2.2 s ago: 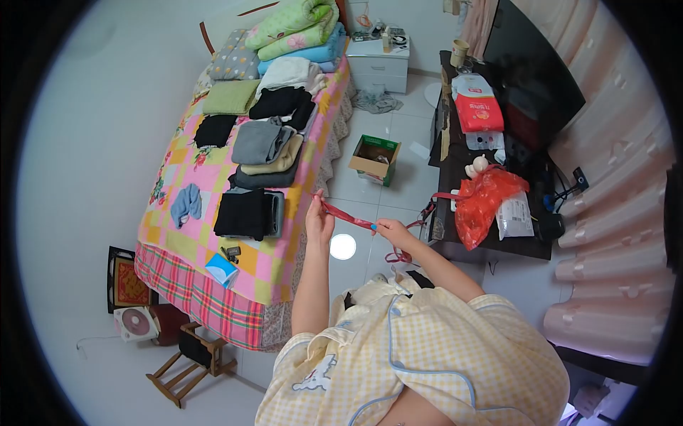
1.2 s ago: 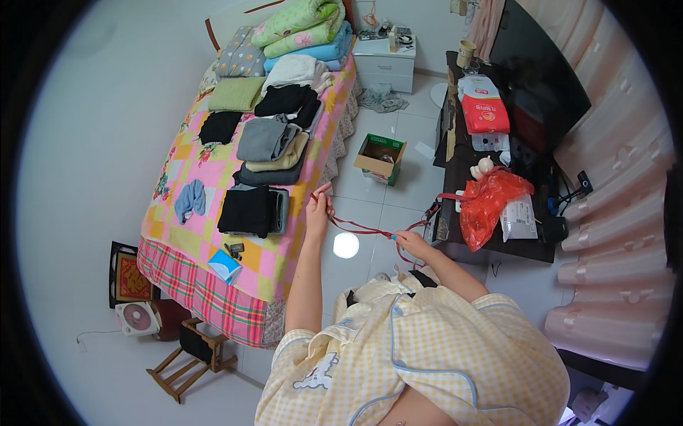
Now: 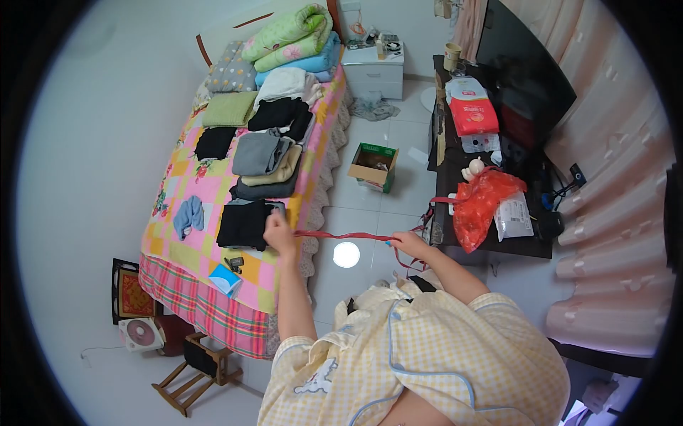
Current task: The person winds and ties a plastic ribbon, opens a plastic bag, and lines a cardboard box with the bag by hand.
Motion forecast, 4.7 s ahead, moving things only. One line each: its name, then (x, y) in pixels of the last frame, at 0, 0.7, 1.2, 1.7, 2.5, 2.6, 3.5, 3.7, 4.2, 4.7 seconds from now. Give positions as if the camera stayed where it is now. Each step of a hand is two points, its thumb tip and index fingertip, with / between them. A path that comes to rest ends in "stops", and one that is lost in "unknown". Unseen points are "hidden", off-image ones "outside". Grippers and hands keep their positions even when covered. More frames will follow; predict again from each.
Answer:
red plastic ribbon: (352, 234) (357, 220) (367, 199) (359, 230) (363, 219) (364, 221) (361, 221) (359, 220) (369, 240) (363, 243)
left hand: (277, 212)/(279, 222) (315, 224)/(312, 225) (286, 237)/(272, 227) (344, 237)/(342, 238) (322, 239)/(324, 239) (322, 240)/(324, 241) (326, 246)/(328, 246) (331, 250)/(330, 248) (354, 244)/(346, 224) (363, 219)/(361, 205)
right hand: (389, 243)/(392, 243) (394, 233)/(394, 228) (395, 219)/(398, 218) (374, 230)/(374, 230) (404, 204)/(404, 201) (405, 203)/(404, 202) (398, 210)/(394, 199) (394, 205)/(387, 199) (369, 216)/(365, 213) (365, 215)/(366, 211)

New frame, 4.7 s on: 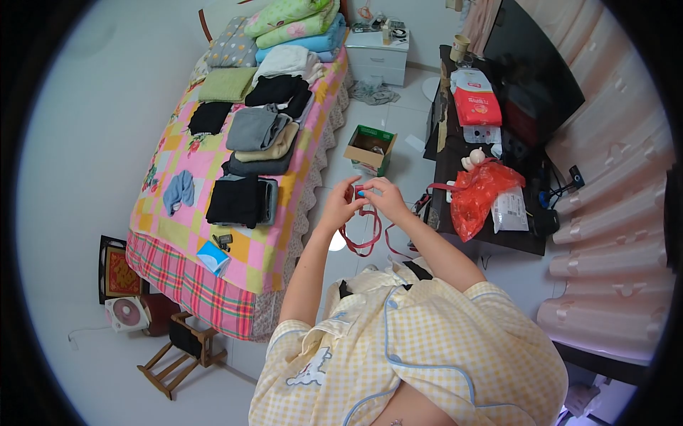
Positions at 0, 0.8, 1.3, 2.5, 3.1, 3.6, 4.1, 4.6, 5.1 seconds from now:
red plastic ribbon: (361, 224) (345, 201) (326, 209) (342, 212) (341, 209) (341, 208) (347, 226) (356, 223) (365, 219)
left hand: (363, 198)/(362, 184) (267, 171)/(282, 180) (220, 217)/(234, 214) (234, 239)/(250, 236) (238, 241)/(252, 238) (244, 237)/(255, 234) (274, 209)/(285, 210) (343, 187)/(352, 183) (349, 193)/(356, 194)
right hand: (365, 194)/(366, 190) (378, 225)/(377, 220) (396, 213)/(391, 213) (418, 190)/(420, 182) (417, 180)/(417, 176) (414, 179)/(410, 180) (389, 206)/(399, 186) (349, 199)/(347, 205) (362, 200)/(357, 199)

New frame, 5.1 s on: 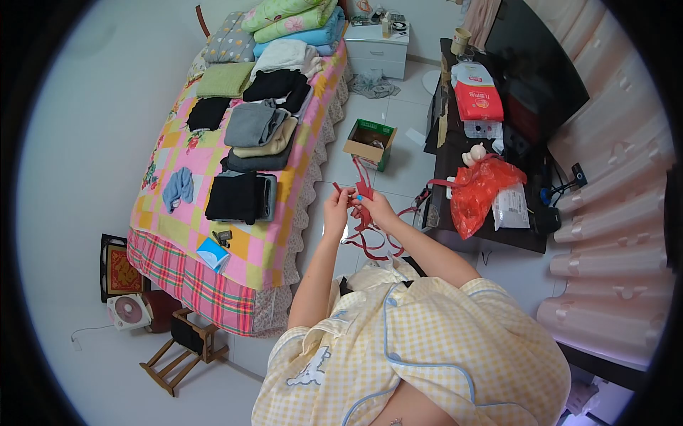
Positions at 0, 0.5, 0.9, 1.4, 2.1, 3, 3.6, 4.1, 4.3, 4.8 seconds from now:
red plastic ribbon: (363, 216) (365, 222) (360, 223) (355, 210) (339, 206) (343, 225) (347, 220) (332, 213) stops
left hand: (347, 191)/(354, 191) (358, 195)/(359, 196) (346, 183)/(344, 189) (305, 173)/(319, 183) (234, 210)/(244, 214) (276, 186)/(278, 186) (329, 177)/(344, 175) (224, 188)/(236, 185) (221, 201)/(230, 196) (226, 217)/(233, 210)
right hand: (360, 197)/(354, 197) (361, 199)/(360, 198) (364, 201)/(359, 204) (375, 215)/(375, 214) (412, 196)/(409, 200) (397, 209)/(402, 199) (350, 226)/(345, 212) (384, 232)/(382, 231) (397, 211)/(396, 207) (400, 208)/(396, 202)

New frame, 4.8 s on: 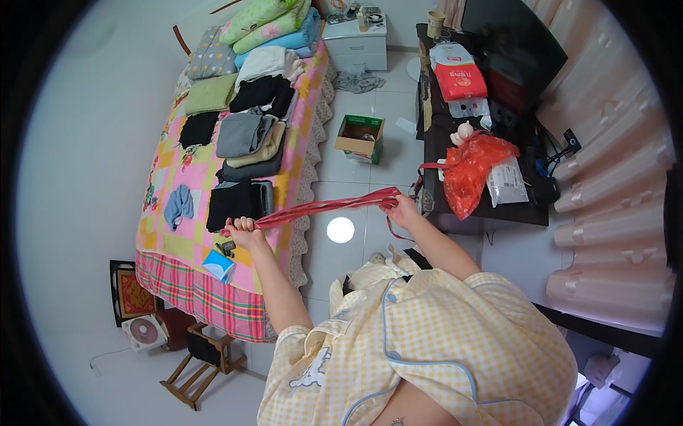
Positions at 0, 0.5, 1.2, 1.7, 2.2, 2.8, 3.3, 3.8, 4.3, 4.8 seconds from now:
red plastic ribbon: (326, 206) (322, 213) (321, 218) (328, 220) (321, 204) (344, 213) (326, 202) (323, 212) (326, 219) (361, 228)
left hand: (223, 226)/(228, 218) (222, 235)/(226, 230) (226, 235)/(229, 230) (230, 219)/(240, 210) (323, 187)/(328, 185) (309, 179)/(325, 183) (258, 179)/(271, 183) (226, 213)/(237, 216) (202, 247)/(207, 247) (204, 234)/(211, 229)
right hand: (393, 196)/(388, 191) (400, 196)/(388, 189) (380, 212)/(374, 202) (390, 195)/(392, 191) (329, 194)/(329, 184) (357, 200)/(353, 184) (340, 210)/(337, 209) (371, 206)/(371, 208) (403, 200)/(399, 199) (465, 227)/(461, 227)

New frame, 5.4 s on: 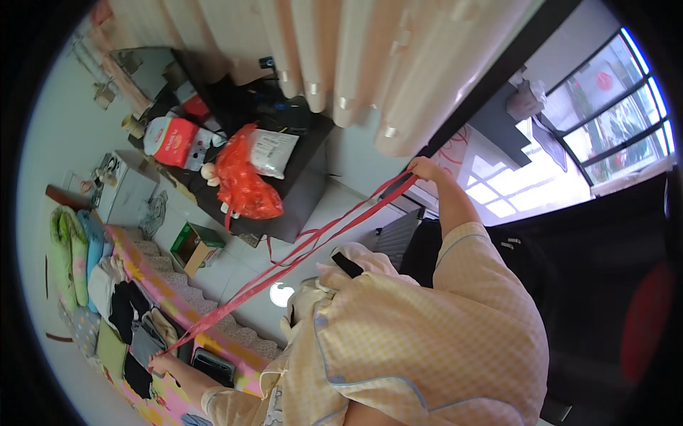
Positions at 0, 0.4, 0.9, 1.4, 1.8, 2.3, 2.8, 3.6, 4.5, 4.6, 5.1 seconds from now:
red plastic ribbon: (299, 253) (299, 248) (252, 272) (218, 303) (216, 307) (239, 304) (228, 313) (237, 310) (236, 312) stops
left hand: (150, 361)/(149, 352) (139, 343)/(138, 337) (132, 344)/(140, 349) (123, 329)/(128, 326) (112, 342)/(113, 332) (127, 332)/(125, 329) (121, 328)/(128, 328) (126, 346)/(129, 344) (201, 278)/(211, 267) (208, 277)/(215, 264) (191, 276)/(201, 277)
right hand: (410, 172)/(409, 173) (424, 158)/(428, 168) (413, 169)/(406, 169) (405, 193)/(402, 189) (389, 221)/(393, 223) (416, 217)/(411, 221) (438, 213)/(434, 213) (414, 212)/(408, 216) (223, 272)/(209, 252) (222, 277)/(206, 253) (222, 288)/(213, 263)

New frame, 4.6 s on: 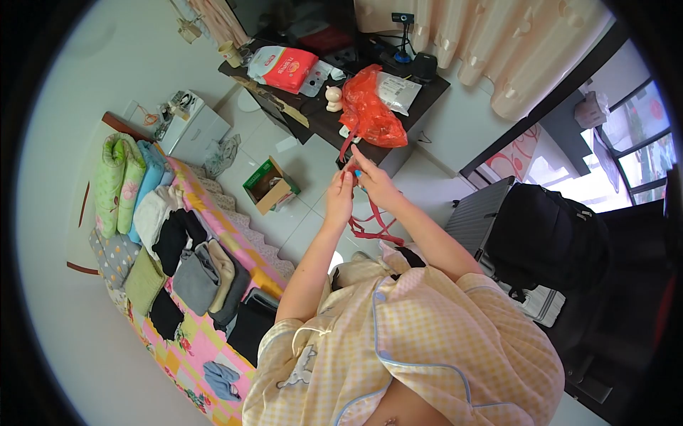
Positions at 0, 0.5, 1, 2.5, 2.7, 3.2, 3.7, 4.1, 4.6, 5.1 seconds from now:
red plastic ribbon: (368, 222) (362, 220) (341, 185) (342, 181) (343, 187) (345, 214) (346, 201) (346, 203) (342, 200) (337, 188)
left hand: (347, 173)/(354, 164) (327, 169)/(338, 172) (222, 181)/(232, 183) (262, 216)/(261, 217) (262, 217)/(260, 219) (257, 191)/(256, 200) (356, 193)/(352, 167) (333, 181)/(338, 173) (321, 167)/(323, 171) (281, 181)/(286, 188)
right hand: (363, 176)/(355, 146) (356, 191)/(353, 162) (420, 185)/(416, 171) (431, 163)/(430, 158) (433, 166)/(430, 162) (397, 168)/(392, 156) (352, 192)/(340, 158) (348, 198)/(334, 176) (342, 190)/(344, 189) (370, 181)/(369, 170)

